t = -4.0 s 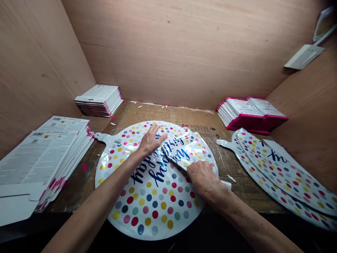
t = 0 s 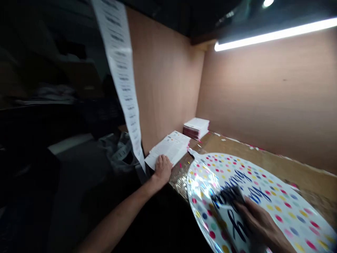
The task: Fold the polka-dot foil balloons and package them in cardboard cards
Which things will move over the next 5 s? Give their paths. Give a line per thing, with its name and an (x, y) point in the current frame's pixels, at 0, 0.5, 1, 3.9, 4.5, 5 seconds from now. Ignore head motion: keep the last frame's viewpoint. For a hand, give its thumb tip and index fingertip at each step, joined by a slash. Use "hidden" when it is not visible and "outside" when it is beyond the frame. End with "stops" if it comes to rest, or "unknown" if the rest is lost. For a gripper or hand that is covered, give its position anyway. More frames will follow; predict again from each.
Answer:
polka-dot foil balloon: (234, 214) (252, 234) outside hidden hidden hidden
white cardboard card sleeve: (166, 149) (188, 165) (220, 188) (247, 206) (261, 224) (270, 236)

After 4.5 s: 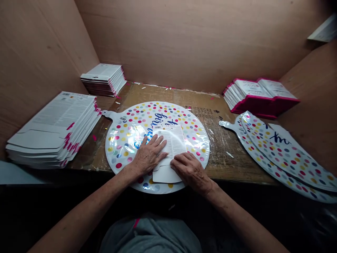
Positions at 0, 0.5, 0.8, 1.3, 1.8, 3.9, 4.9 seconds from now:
polka-dot foil balloon: (155, 130) (155, 130) (155, 130) (155, 130) (155, 130) (163, 136) (148, 130)
white cardboard card sleeve: (170, 151) (173, 155) (174, 156) (173, 151) (174, 146) (100, 72) (100, 72)
left hand: (166, 152)/(166, 143) (169, 156)/(171, 144) (171, 159)/(173, 152) (171, 172)/(166, 177) (173, 165)/(168, 168) (110, 119)/(106, 123) (72, 109)/(94, 118)
right hand: (173, 165)/(173, 166) (183, 191)/(192, 189) (186, 190)/(182, 179) (187, 170)/(186, 174) (189, 164)/(190, 167) (130, 156)/(136, 161) unknown

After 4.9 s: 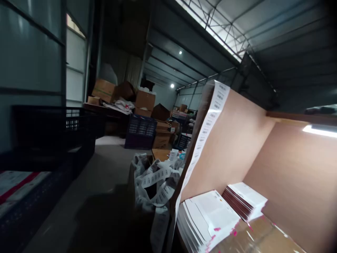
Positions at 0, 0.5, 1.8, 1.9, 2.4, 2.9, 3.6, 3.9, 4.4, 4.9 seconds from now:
left hand: (245, 222)/(241, 232) outside outside outside unknown

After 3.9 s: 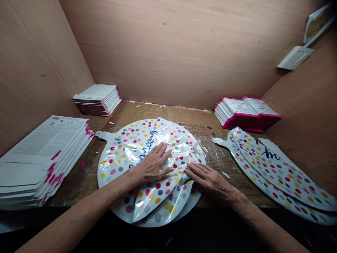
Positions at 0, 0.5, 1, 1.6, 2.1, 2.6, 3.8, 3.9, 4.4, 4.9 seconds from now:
polka-dot foil balloon: (166, 169) (168, 167) (174, 140) (178, 141) (172, 137) (165, 152) (149, 148) (146, 150) (158, 156) (158, 159)
left hand: (172, 169)/(172, 153) (163, 172)/(168, 162) (150, 141)/(151, 145) (174, 142)/(168, 132) (163, 137)/(158, 130) (166, 156)/(166, 161) (130, 158)/(125, 155) (125, 155)/(123, 153) (143, 160)/(144, 160) (146, 159)/(144, 156)
right hand: (198, 180)/(185, 172) (195, 172)/(186, 170) (197, 141)/(199, 149) (199, 150)/(201, 149) (189, 151)/(184, 150) (165, 174)/(167, 162) (139, 162)/(137, 155) (140, 165)/(136, 161) (168, 155)/(171, 161) (157, 152)/(161, 146)

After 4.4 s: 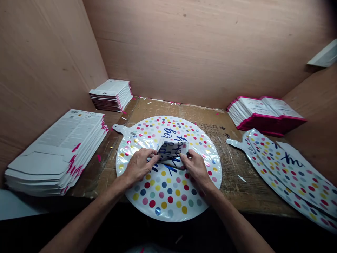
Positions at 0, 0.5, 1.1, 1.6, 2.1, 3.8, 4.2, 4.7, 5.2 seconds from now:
polka-dot foil balloon: (172, 154) (170, 157) (152, 184) (173, 187) (191, 188) (172, 176) (180, 167) (170, 188) hidden
white cardboard card sleeve: (57, 142) (57, 142) (57, 142) (61, 144) (141, 141) (159, 132) (162, 138) (158, 145) (166, 153)
left hand: (157, 157)/(157, 157) (159, 156)/(156, 153) (138, 154)/(135, 152) (75, 159)/(78, 163) (153, 149)/(147, 149) (159, 162)/(152, 150) (164, 155)/(159, 157) (146, 155)/(168, 147) (152, 152)/(170, 154)
right hand: (182, 153)/(184, 160) (170, 150)/(173, 144) (152, 168)/(157, 172) (170, 171)/(172, 174) (193, 173)/(190, 175) (180, 157)/(179, 160) (178, 188)/(190, 163) (174, 190)/(165, 176) (164, 184)/(161, 182)

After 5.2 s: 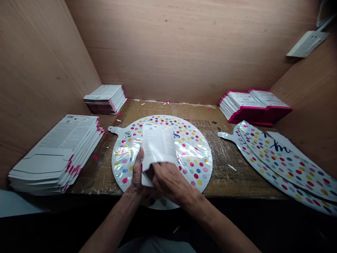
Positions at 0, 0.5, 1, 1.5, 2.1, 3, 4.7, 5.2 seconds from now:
polka-dot foil balloon: (182, 155) (182, 155) (182, 155) (182, 155) (182, 155) (182, 155) (167, 160) (167, 163)
white cardboard card sleeve: (159, 149) (174, 163) (179, 167) (178, 167) (183, 168) (175, 158) (98, 91) (98, 91)
left hand: (143, 147)/(161, 149) (167, 152)/(161, 160) (175, 162)/(172, 149) (178, 168)/(180, 158) (183, 195)/(182, 186) (174, 170)/(171, 169) (118, 154)/(116, 163) (123, 141)/(120, 143)
right hand: (156, 176)/(154, 175) (171, 180)/(166, 175) (193, 180)/(186, 176) (176, 183)/(181, 181) (196, 203)/(191, 195) (186, 183)/(184, 177) (120, 140)/(124, 141) (130, 141)/(128, 146)

